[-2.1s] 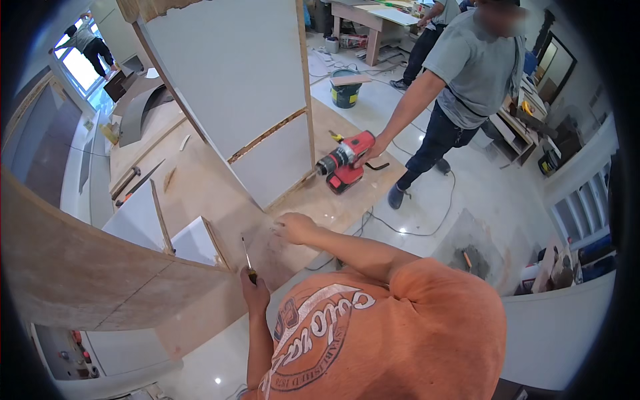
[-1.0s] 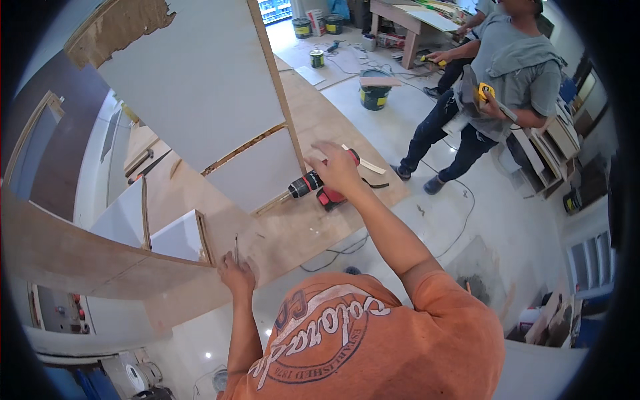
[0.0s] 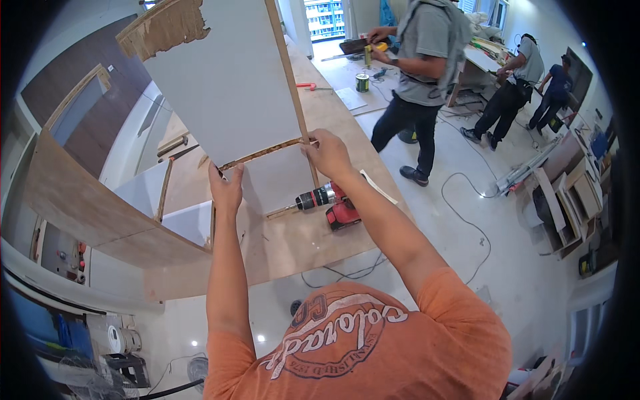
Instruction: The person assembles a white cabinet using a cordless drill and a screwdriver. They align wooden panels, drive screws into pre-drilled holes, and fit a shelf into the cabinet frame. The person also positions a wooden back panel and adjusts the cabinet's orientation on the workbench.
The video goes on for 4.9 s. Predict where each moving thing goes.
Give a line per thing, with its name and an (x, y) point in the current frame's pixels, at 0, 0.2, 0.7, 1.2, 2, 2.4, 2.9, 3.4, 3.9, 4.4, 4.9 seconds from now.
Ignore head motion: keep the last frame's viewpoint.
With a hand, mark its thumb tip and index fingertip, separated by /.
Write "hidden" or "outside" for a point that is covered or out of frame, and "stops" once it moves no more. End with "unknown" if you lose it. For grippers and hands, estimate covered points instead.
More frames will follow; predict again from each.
red cordless drill: (332, 203) (332, 203) (332, 203) (332, 203) (332, 203) (332, 205) (329, 204) (324, 204) (323, 205) (330, 203) (355, 198)
white cabinet with peeled side panel: (240, 110) (242, 109) (236, 105) (241, 103) (245, 120) (253, 128) (255, 130) (252, 135) (246, 138) (254, 136) (249, 126)
left hand: (240, 165)/(216, 156) (244, 163)/(220, 153) (243, 164)/(219, 155) (244, 164)/(222, 156) (240, 161)/(215, 153) (244, 160)/(219, 155) (245, 160)/(219, 155) (250, 163)/(227, 158) (250, 167)/(236, 159) (248, 170)/(239, 170) (240, 175)/(231, 180)
right hand: (301, 144)/(308, 140) (303, 142)/(312, 139) (304, 143)/(311, 140) (311, 151)/(315, 140) (313, 163)/(321, 159) (320, 185)/(331, 184) (322, 184)/(331, 182) (327, 182)/(337, 182) (334, 179)/(342, 181) (344, 210)/(341, 180) (361, 207)/(375, 188)

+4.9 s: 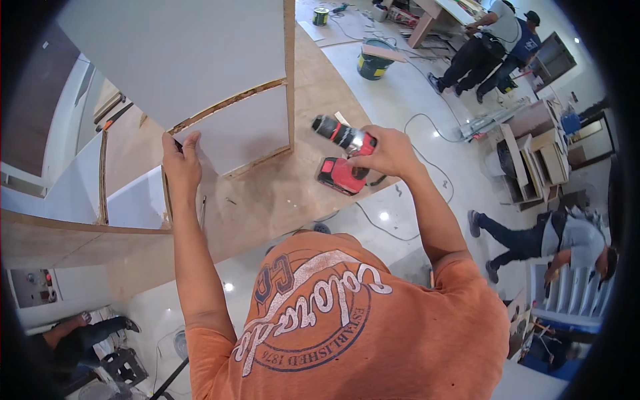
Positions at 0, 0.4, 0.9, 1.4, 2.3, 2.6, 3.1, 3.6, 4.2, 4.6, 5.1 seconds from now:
red cordless drill: (347, 152) (342, 118) (325, 114) (325, 111) (326, 112) (332, 115) (331, 133) stops
yellow and black screwdriver: (203, 212) (203, 212) (203, 212) (203, 212) (203, 212) (203, 212) (203, 212) (202, 224) (203, 227) stops
white cabinet with peeled side panel: (205, 65) (192, 70) (201, 78) (177, 77) (173, 68) (184, 61) (190, 38) (197, 23) (212, 19) (209, 26) (215, 38)
left hand: (193, 131)/(182, 140) (189, 128)/(181, 126) (190, 133)/(183, 131) (185, 135)/(180, 136) (186, 138)/(184, 137) (188, 135)/(185, 137) (196, 134)/(192, 136) (193, 187)/(194, 182) (194, 245)/(198, 242) (192, 257)/(196, 254) (195, 255)/(197, 250)
right hand: (353, 162)/(365, 138) (339, 112)/(358, 105) (312, 110)/(330, 93) (312, 113)/(323, 89) (313, 112)/(322, 91) (301, 97)/(312, 72) (281, 75)/(294, 50) unknown

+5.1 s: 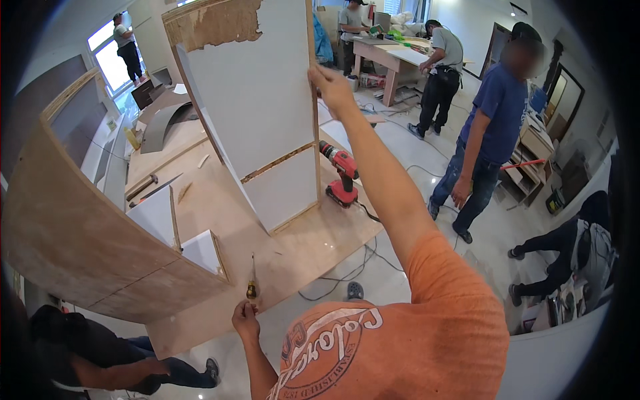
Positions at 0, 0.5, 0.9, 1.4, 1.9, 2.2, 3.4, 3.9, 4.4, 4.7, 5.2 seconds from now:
yellow and black screwdriver: (252, 283) (252, 283) (250, 281) (251, 283) (260, 278) (285, 255) (331, 157) (331, 156) (293, 231) (277, 236) (277, 246)
white cabinet with peeled side panel: (260, 120) (261, 118) (254, 108) (255, 105) (251, 115) (251, 125) (250, 118) (251, 114) stops
left hand: (248, 305)/(249, 302) (248, 310)/(250, 308) (247, 298)/(244, 294) (254, 295)/(248, 287) (258, 288)/(256, 285) (286, 266)/(280, 258) (249, 193)/(243, 189) (251, 194)/(244, 191) (298, 240)/(293, 225) (284, 250)/(281, 237) (281, 259)/(277, 246)
right hand: (309, 72)/(306, 68) (319, 142)/(316, 140) (310, 140)/(309, 143) (310, 140)/(310, 146) (317, 144)/(316, 149) (304, 238)/(302, 240) (322, 152)/(328, 147) (320, 159)/(325, 153) (290, 234)/(290, 232) (318, 154)/(314, 160) (317, 148)/(315, 151)

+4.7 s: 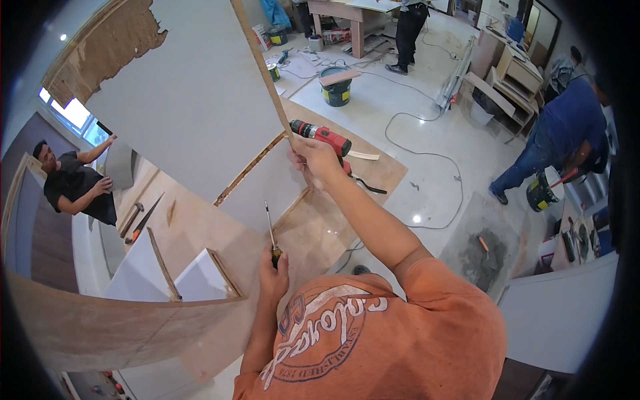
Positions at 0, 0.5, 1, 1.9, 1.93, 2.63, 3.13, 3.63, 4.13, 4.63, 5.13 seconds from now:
yellow and black screwdriver: (273, 244) (277, 252) (280, 246) (280, 265) (281, 266) (265, 279) stops
white cabinet with peeled side panel: (195, 120) (197, 123) (192, 120) (213, 133) (216, 133) (219, 147) stops
left hand: (285, 255)/(278, 242) (284, 263)/(277, 250) (287, 258)/(280, 245) (287, 277)/(277, 267) (286, 278)/(277, 267) (273, 285)/(264, 276) (270, 292)/(258, 284) (271, 293)/(257, 286) (268, 293)/(256, 287) stops
right hand: (292, 142)/(289, 150) (288, 135)/(288, 139) (281, 139)/(279, 143) (286, 132)/(287, 137) (287, 133)/(288, 137) (317, 177)/(320, 180) (302, 217)/(307, 194) (303, 227)/(303, 220) (288, 247)/(283, 226) (303, 217)/(309, 200) (305, 219)/(313, 198)

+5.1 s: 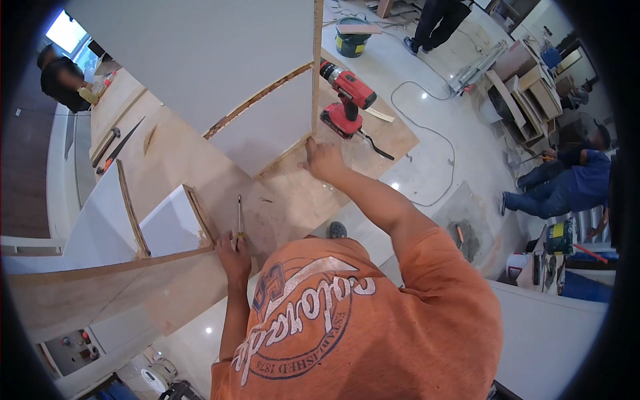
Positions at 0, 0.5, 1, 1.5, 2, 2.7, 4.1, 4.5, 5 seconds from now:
left hand: (241, 242)/(231, 233) (239, 243)/(230, 235) (252, 237)/(243, 225) (314, 163)/(288, 152) (327, 147)/(322, 141) (248, 216)/(244, 216) (256, 245)/(238, 224) (256, 248)/(242, 227) (255, 246)/(243, 228)
right hand: (300, 166)/(313, 144) (299, 165)/(312, 147) (309, 169)/(319, 143) (417, 211)/(420, 209) (446, 262)/(445, 269) (343, 194)/(343, 176) (332, 196)/(346, 174) stops

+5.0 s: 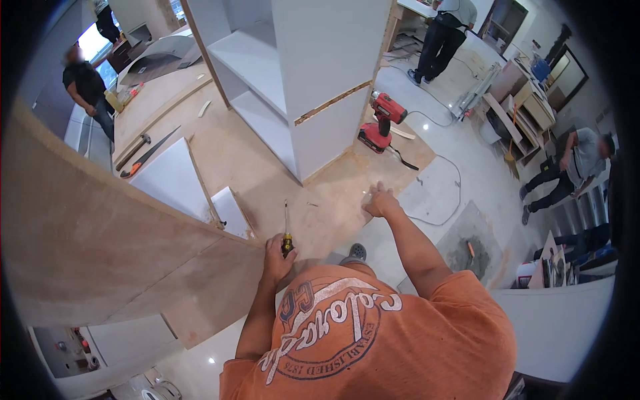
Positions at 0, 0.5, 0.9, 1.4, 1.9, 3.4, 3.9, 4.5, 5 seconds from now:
yellow and black screwdriver: (287, 235) (284, 236) (286, 236) (289, 235) (287, 237) (292, 264) (294, 264) (299, 252) (302, 269)
white cabinet with peeled side panel: (305, 72) (305, 72) (305, 72) (314, 61) (305, 52) (266, 61) stops
left hand: (295, 252)/(283, 235) (293, 250)/(281, 236) (292, 250)/(281, 236) (295, 248)/(282, 237) (294, 245)/(283, 241) (300, 268)/(293, 267) (304, 268)/(304, 268) (302, 257)/(306, 256) (302, 272)/(306, 270)
right hand: (363, 208)/(372, 186) (361, 209)/(370, 188) (348, 161)/(373, 126) (303, 145)/(331, 88) (286, 144)/(311, 89) (320, 202)/(321, 199) (308, 201)/(307, 203) (324, 215)/(323, 214) (252, 183)/(258, 187)

